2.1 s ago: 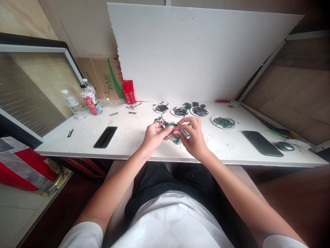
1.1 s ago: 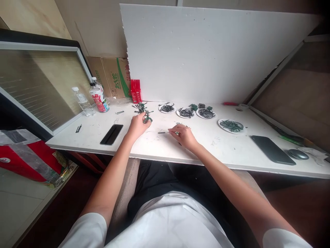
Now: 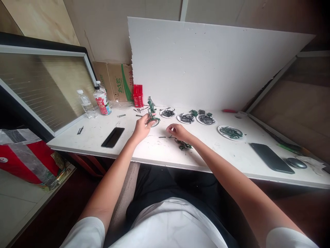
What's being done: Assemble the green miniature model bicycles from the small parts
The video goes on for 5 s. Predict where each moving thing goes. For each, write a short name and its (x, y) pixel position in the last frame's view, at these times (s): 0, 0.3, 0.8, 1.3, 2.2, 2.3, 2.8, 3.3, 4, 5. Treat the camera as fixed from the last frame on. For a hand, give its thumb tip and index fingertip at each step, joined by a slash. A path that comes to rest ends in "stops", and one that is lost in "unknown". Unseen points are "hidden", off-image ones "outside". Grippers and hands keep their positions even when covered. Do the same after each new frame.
partly assembled green miniature bicycle: (152, 113) (166, 117) (178, 126) (179, 127) (177, 128) (176, 130) (173, 130) stops
left hand: (156, 121)/(155, 115) (167, 127)/(169, 121) (177, 136)/(179, 130) (177, 138)/(180, 131) (178, 140)/(179, 132) (179, 140)/(179, 133) (178, 139)/(176, 132) (179, 139)/(176, 131) (179, 137)/(175, 130) (179, 134)/(172, 127)
right hand: (167, 130)/(167, 132) (171, 144)/(174, 146) (179, 148)/(178, 150) (180, 149)/(180, 151) (182, 140)/(184, 146) (181, 139)/(185, 145) (181, 135)/(183, 141) (181, 133)/(181, 139) (181, 132)/(181, 139) (181, 133)/(180, 136)

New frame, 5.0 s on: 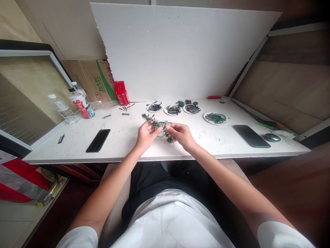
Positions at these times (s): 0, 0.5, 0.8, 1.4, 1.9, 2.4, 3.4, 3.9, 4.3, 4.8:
right hand: (165, 126)/(165, 129) (165, 127)/(164, 127) (166, 127)/(165, 127) (165, 130)/(168, 127) (166, 132)/(168, 130) (166, 132)/(172, 124) (166, 130)/(165, 131) stops

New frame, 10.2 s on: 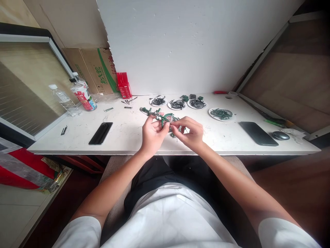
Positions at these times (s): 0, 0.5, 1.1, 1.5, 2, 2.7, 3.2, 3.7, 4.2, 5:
left hand: (173, 122)/(163, 115) (173, 122)/(164, 115) (174, 122)/(164, 116) (173, 122)/(164, 115) (173, 122)/(164, 115) (173, 124)/(165, 117) (174, 126)/(167, 119) (174, 127)/(167, 119) (173, 124)/(164, 118) (173, 129)/(169, 118)
right hand: (173, 126)/(171, 126) (173, 126)/(173, 126) (173, 126)/(172, 126) (172, 127)/(170, 125) (173, 126)/(171, 126) (172, 128)/(176, 123) (174, 125)/(176, 121) (174, 126)/(176, 120) (171, 128)/(171, 127) (174, 123)/(174, 132)

